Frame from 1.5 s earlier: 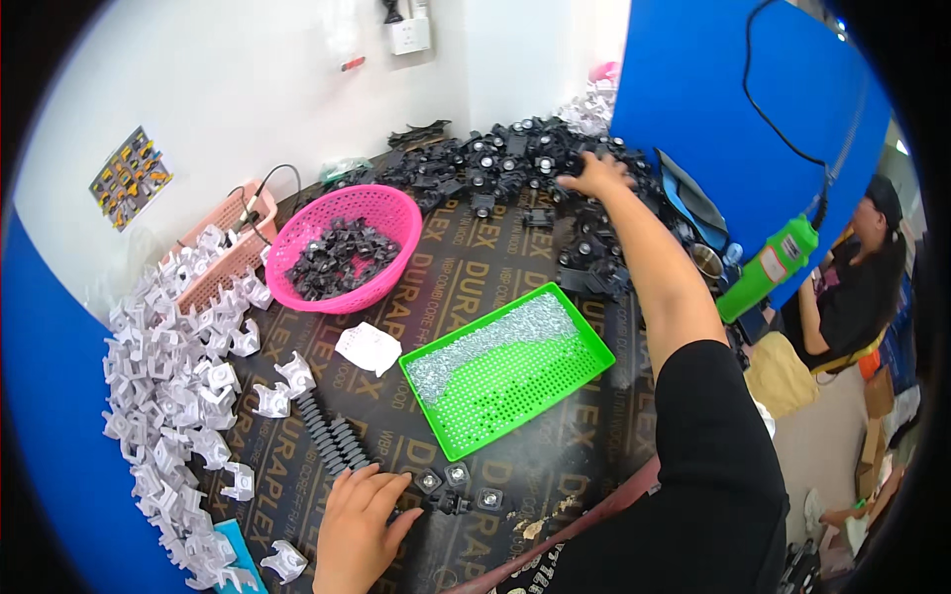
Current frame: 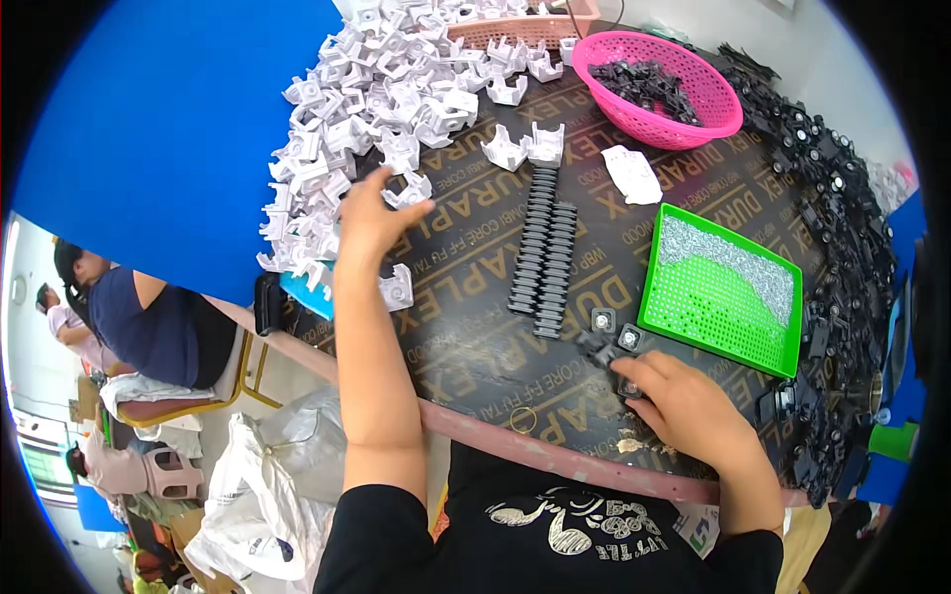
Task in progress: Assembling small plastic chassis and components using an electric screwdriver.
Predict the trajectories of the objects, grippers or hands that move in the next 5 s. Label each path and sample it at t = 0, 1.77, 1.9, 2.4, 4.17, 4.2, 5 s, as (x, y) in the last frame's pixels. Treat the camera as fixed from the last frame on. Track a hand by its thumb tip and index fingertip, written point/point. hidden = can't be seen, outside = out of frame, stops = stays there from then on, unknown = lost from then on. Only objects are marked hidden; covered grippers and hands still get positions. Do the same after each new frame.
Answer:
white plastic cab shell: (398, 151) (625, 325) (641, 344) (425, 158) (472, 157) (468, 161) (561, 209)
black square plastic plate: hidden hidden hidden hidden (572, 206) (567, 223) (611, 302)
small black bracket with metal disc: (630, 388) hidden hidden hidden (477, 150) (471, 157) (581, 219)
left hand: (415, 203)/(381, 172) (662, 386)/(649, 285) (675, 397)/(659, 302) (468, 168)/(438, 140) (492, 170)/(449, 131) (493, 173)/(450, 132) (591, 259)/(574, 185)
right hand: (634, 409)/(627, 380) (661, 357)/(665, 309) (665, 363)/(674, 316) (670, 325)/(670, 283) (589, 226)/(592, 211) (577, 244)/(586, 228) (612, 314)/(614, 287)

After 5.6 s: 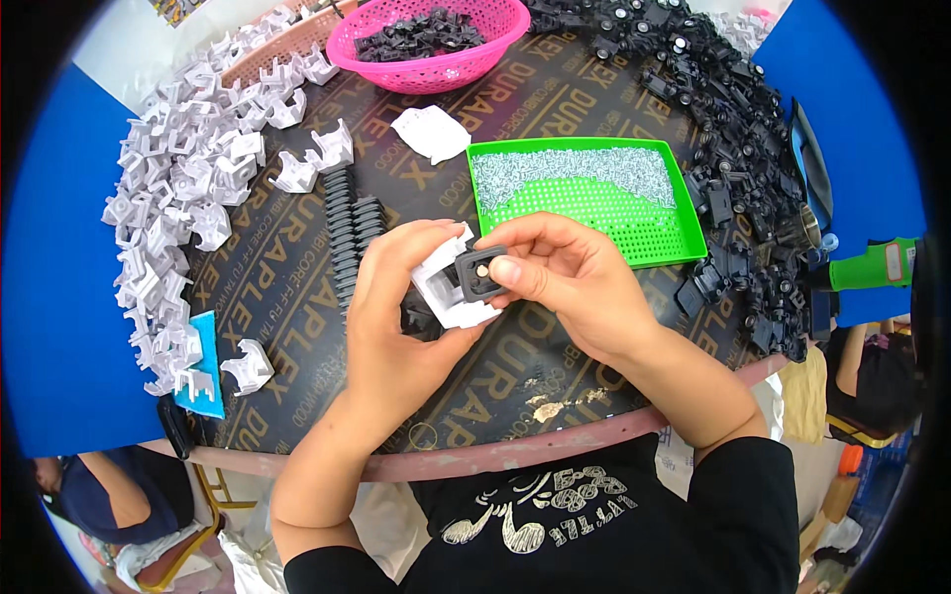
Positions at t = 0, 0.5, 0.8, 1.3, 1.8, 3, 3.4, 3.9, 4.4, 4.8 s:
white plastic cab shell: (449, 282) (453, 285) (464, 285) (475, 293) (490, 301) (525, 258) (500, 266) (525, 294) (534, 300) (549, 295)
black square plastic plate: (481, 273) (485, 278) (531, 252) (509, 272) (501, 301) hidden hidden (526, 292) (539, 296) hidden
black wheeled chassis: hidden hidden hidden hidden hidden (582, 267) (554, 285) (582, 268) (585, 277) (590, 291)
small black bracket with metal disc: (408, 236) (446, 255) (470, 267) (476, 278) hidden hidden hidden hidden hidden hidden
left hand: (477, 308)/(452, 227) (479, 308)/(458, 229) (484, 310)/(466, 233) (492, 317)/(481, 238) (499, 325)/(503, 243) (570, 305)/(526, 213) (545, 314)/(514, 222) (543, 313)/(536, 229) (553, 322)/(540, 229) (587, 337)/(557, 226)
right hand: (497, 270)/(479, 243) (504, 266)/(499, 249) (515, 261)/(495, 227) (507, 275)/(515, 248) (488, 312)/(495, 275) (579, 317)/(597, 226) (600, 291)/(590, 263) (580, 264)/(582, 251) (576, 276)/(572, 263) (581, 318)/(588, 276)

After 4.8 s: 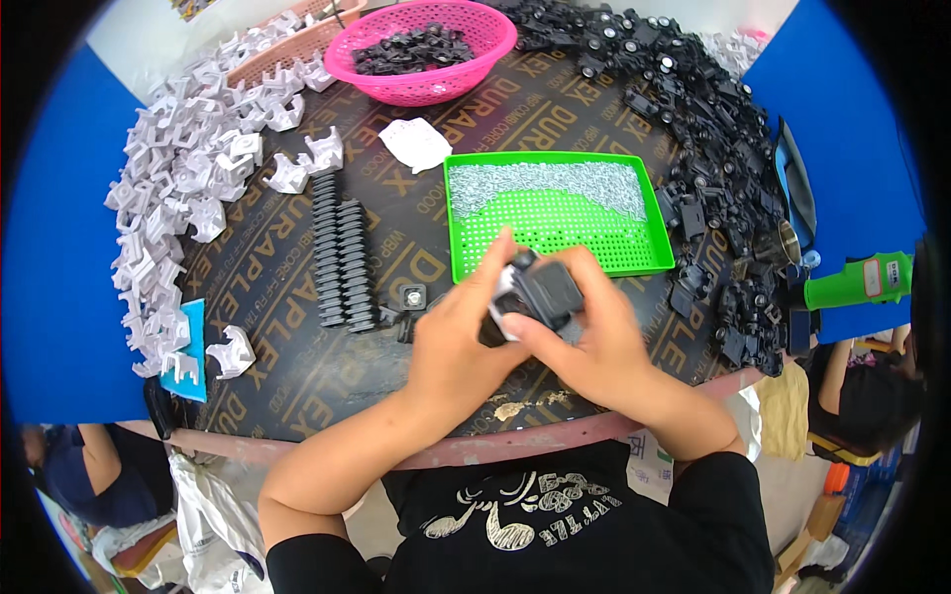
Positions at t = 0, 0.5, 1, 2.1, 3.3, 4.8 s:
white plastic cab shell: (508, 297) (651, 319) stops
white plastic cab shell: (287, 175) (287, 175) (275, 178) (432, 256) (295, 231) (453, 288)
black square plastic plate: hidden hidden hidden hidden (399, 293) (484, 274)
black wheeled chassis: (544, 293) (668, 317) stops
small black bracket with metal disc: hidden (445, 305) hidden (464, 249) hidden (456, 278)
left hand: (543, 338)/(513, 231) (215, 231)/(190, 209) (307, 181)/(266, 167) (447, 297)/(416, 204) (345, 248)/(303, 181) (484, 328)/(457, 238)
right hand: (532, 317)/(539, 278) (629, 328)/(664, 293) (458, 325)/(443, 311) (487, 290)/(472, 238) (404, 297)/(392, 266) (484, 272)/(473, 242)

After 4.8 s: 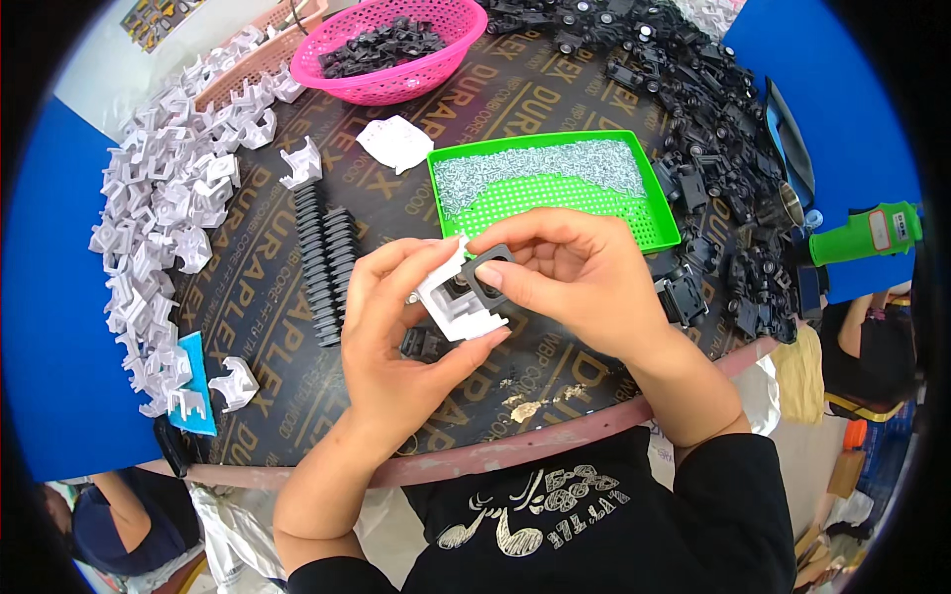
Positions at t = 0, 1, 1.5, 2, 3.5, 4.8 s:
white plastic cab shell: (458, 297) (448, 266) (453, 275) (463, 285) (404, 297) (608, 317)
black square plastic plate: (489, 276) (433, 270) (443, 280) (461, 284) hidden hidden
black wheeled chassis: (682, 297) (682, 297) (682, 297) (682, 297) (682, 297) (650, 300)
black wheeled chassis: (689, 186) (689, 186) (696, 169) (476, 274) (468, 303) (619, 319)
small black bracket with metal disc: (459, 282) (469, 255) (475, 263) hidden hidden hidden
left hand: (495, 332)/(455, 240) (474, 321)/(415, 219) (486, 326)/(432, 229) (501, 340)/(456, 237) (480, 336)/(409, 335) (608, 360)/(592, 279)
right hand: (489, 274)/(474, 242) (686, 178)/(702, 158) (679, 184)/(691, 154) (513, 277)/(492, 210) (467, 347)/(479, 270) (648, 315)/(663, 301)

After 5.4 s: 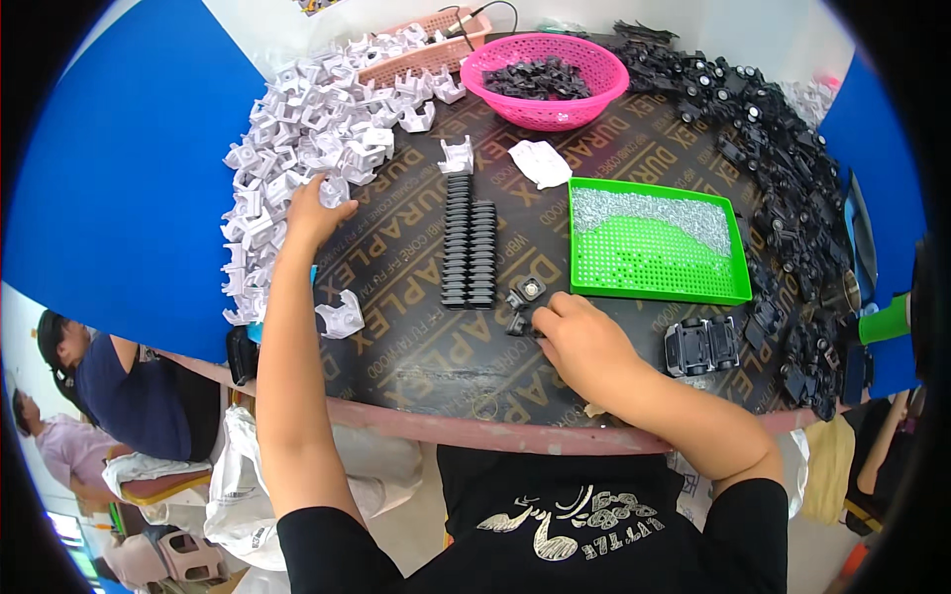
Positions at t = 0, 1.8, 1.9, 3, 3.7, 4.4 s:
white plastic cab shell: (334, 190) (552, 271) (554, 272) (494, 237) (534, 264) (547, 277)
black square plastic plate: hidden hidden hidden (553, 243) (544, 263) (567, 269)
small black bracket with metal disc: (538, 330) (579, 269) (580, 268) (506, 230) hidden hidden
left hand: (351, 207)/(323, 174) (528, 245)/(563, 238) (530, 246)/(565, 237) (522, 270)/(504, 191) (548, 293)/(540, 210) (554, 302)/(559, 225)
right hand: (555, 345)/(542, 324) (587, 290)/(574, 237) (588, 293)/(575, 240) (562, 255)/(554, 227) (571, 252)/(549, 237) (563, 271)/(569, 249)

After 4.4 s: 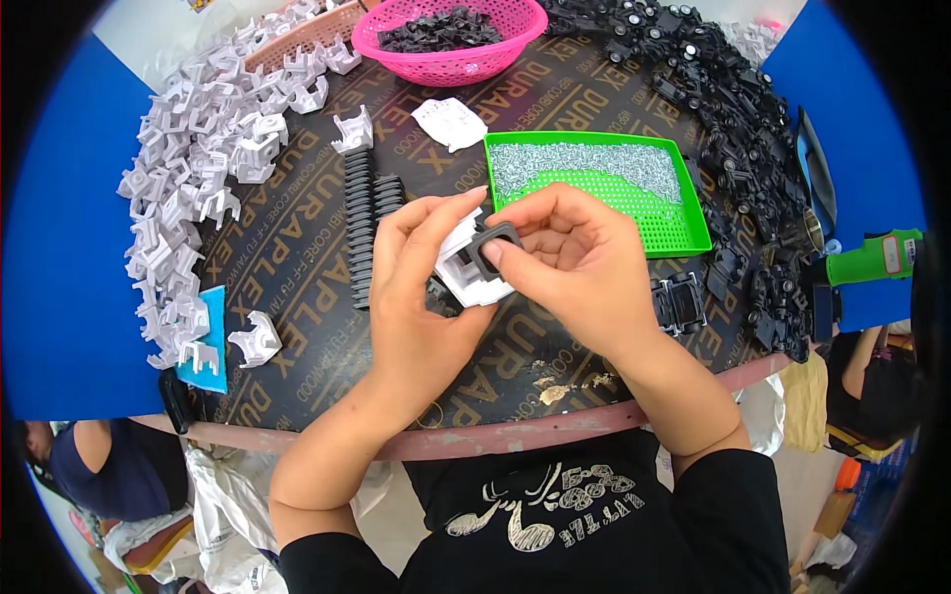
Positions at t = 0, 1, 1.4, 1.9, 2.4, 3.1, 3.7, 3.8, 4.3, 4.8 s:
white plastic cab shell: (471, 264) (451, 216) (455, 244) (458, 239) (465, 236) (486, 261) (460, 256) (454, 258) (428, 240) (691, 334)
black square plastic plate: (495, 249) (431, 222) (452, 244) (453, 245) (459, 239) (485, 259) (459, 268) (452, 271) hidden hidden
black wheeled chassis: hidden (729, 138) (497, 222) (510, 219) (521, 233) (530, 252) (493, 239) (484, 236) (463, 249) (723, 293)
small black bracket with metal disc: hidden (479, 203) hidden hidden hidden hidden hidden hidden hidden (700, 325)
left hand: (486, 285)/(478, 195) (487, 258)/(431, 165) (491, 264)/(452, 178) (499, 273)/(456, 184) (510, 291)/(470, 180) (523, 306)/(483, 188) (496, 285)/(446, 180) (492, 281)/(442, 185) (448, 262)/(439, 209) (575, 383)/(583, 276)
right hand: (491, 254)/(494, 223) (698, 157)/(713, 119) (488, 270)/(510, 169) (522, 265)/(532, 172) (542, 286)/(514, 207) (554, 299)/(524, 222) (513, 298)/(529, 215) (504, 301)/(518, 222) (490, 300)/(496, 227) (747, 316)/(758, 333)

